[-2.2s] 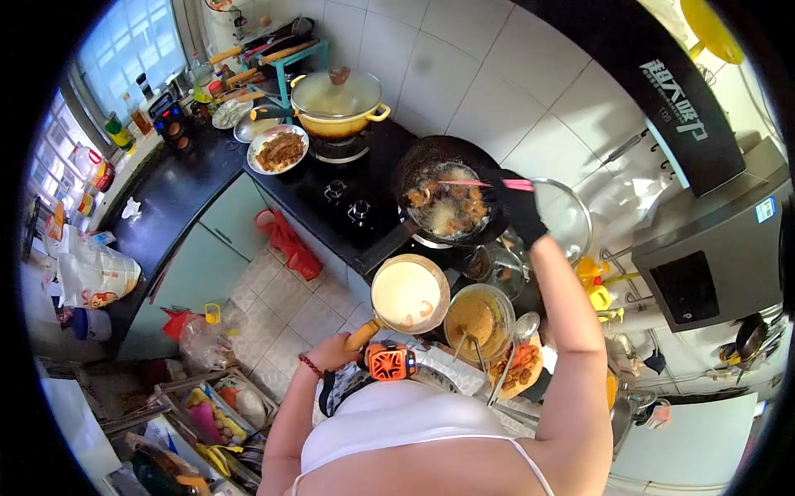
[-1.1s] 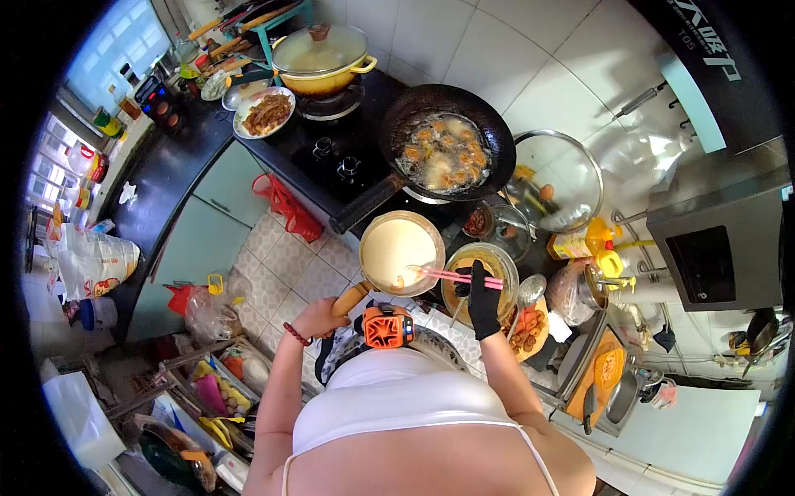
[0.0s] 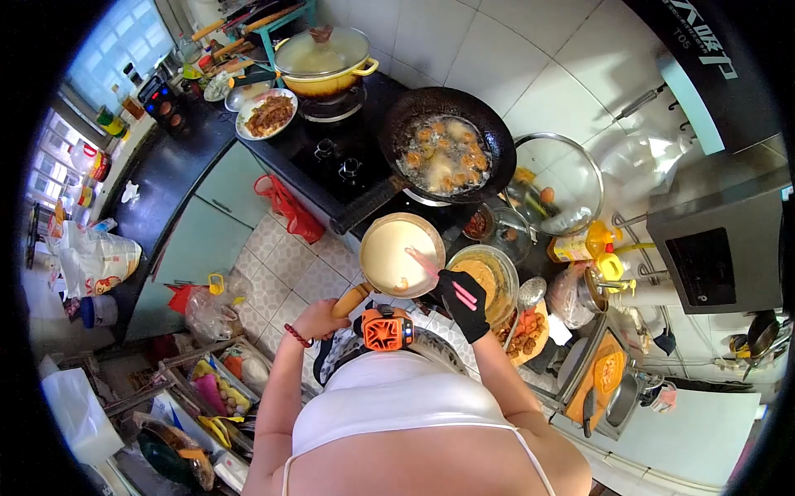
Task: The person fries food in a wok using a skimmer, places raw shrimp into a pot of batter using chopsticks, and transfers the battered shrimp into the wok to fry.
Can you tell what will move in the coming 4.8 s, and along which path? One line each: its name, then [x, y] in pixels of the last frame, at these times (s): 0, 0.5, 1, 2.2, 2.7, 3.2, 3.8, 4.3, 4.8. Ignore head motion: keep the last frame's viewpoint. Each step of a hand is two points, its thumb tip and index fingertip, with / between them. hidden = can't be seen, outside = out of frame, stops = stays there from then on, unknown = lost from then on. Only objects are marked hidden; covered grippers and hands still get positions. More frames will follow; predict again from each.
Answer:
pink chopsticks: [442, 278] [438, 282] [423, 293] [425, 290] stops
battered shrimp: [411, 253] [406, 257] [404, 267] [382, 278] [381, 267] [378, 269] [377, 266] [376, 269] [374, 275]
right hand: [443, 284]/[441, 277] [440, 286]/[437, 284] [422, 292]/[418, 287] [448, 281]/[431, 285] [449, 279]/[430, 286] [448, 269]/[429, 276] [441, 272]/[420, 279] [442, 275]/[425, 283] [454, 268]/[431, 278]

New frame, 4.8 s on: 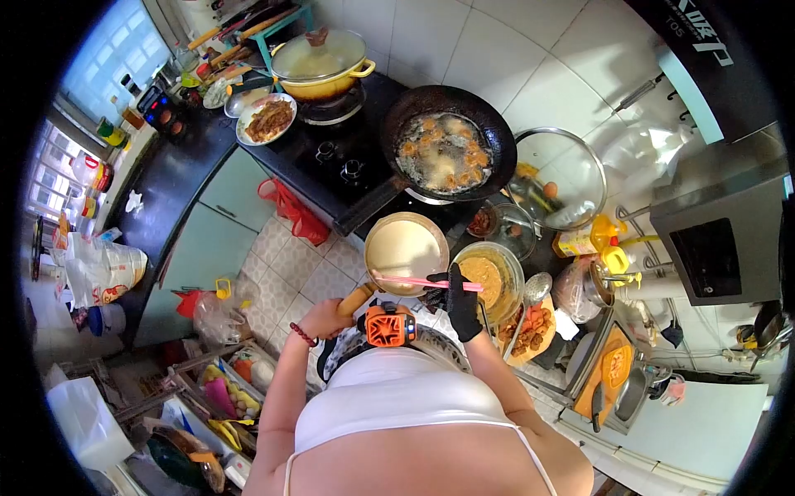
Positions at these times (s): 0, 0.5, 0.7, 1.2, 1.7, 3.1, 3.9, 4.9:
pink chopsticks: [430, 283] [439, 281] [438, 282] [431, 284] [436, 279] [441, 282] [504, 132] [480, 275]
battered shrimp: [378, 275] [387, 268] [387, 266] [378, 277] [383, 271] [386, 272] [457, 130] hidden
right hand: [457, 266]/[434, 277] [460, 272]/[438, 282] [463, 272]/[441, 279] [459, 270]/[436, 279] [462, 269]/[438, 279] [469, 271]/[450, 281] [518, 120]/[510, 133] [498, 269]/[491, 263]

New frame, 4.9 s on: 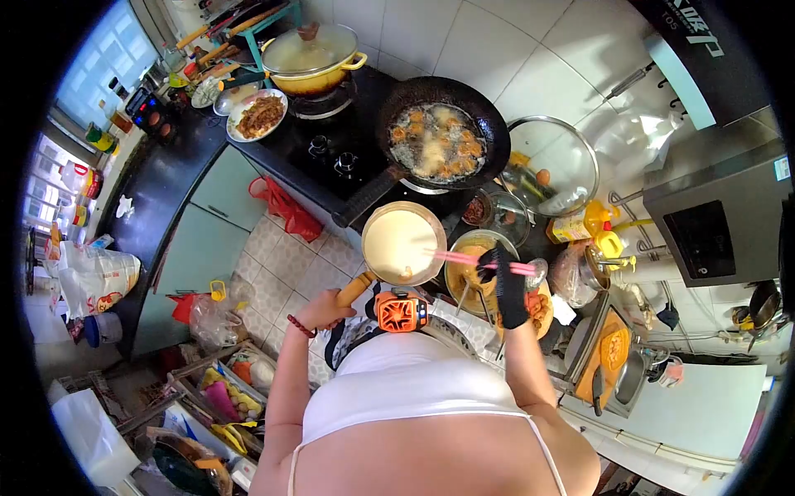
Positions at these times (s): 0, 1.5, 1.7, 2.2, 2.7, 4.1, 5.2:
pink chopsticks: [479, 262] [437, 276] [432, 278] [440, 277] [424, 275] [438, 270] [431, 268]
battered shrimp: [406, 270] [407, 248] [403, 249] [408, 245] [403, 241] [385, 263] [381, 267]
right hand: [497, 255]/[490, 249] [431, 282]/[428, 270] [428, 288]/[426, 277] [438, 287]/[434, 280] [422, 287]/[419, 277] [457, 258]/[439, 264] [440, 256]/[425, 267]

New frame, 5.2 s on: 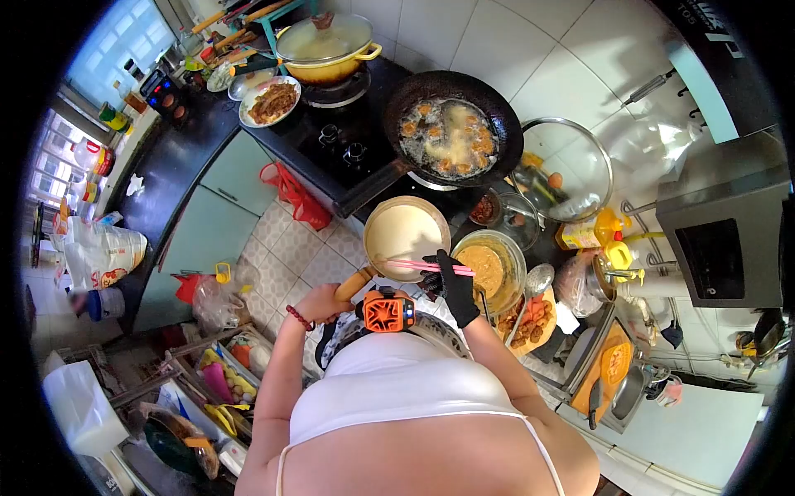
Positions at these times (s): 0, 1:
right hand: [441, 254]/[426, 264] [461, 254]/[438, 264]

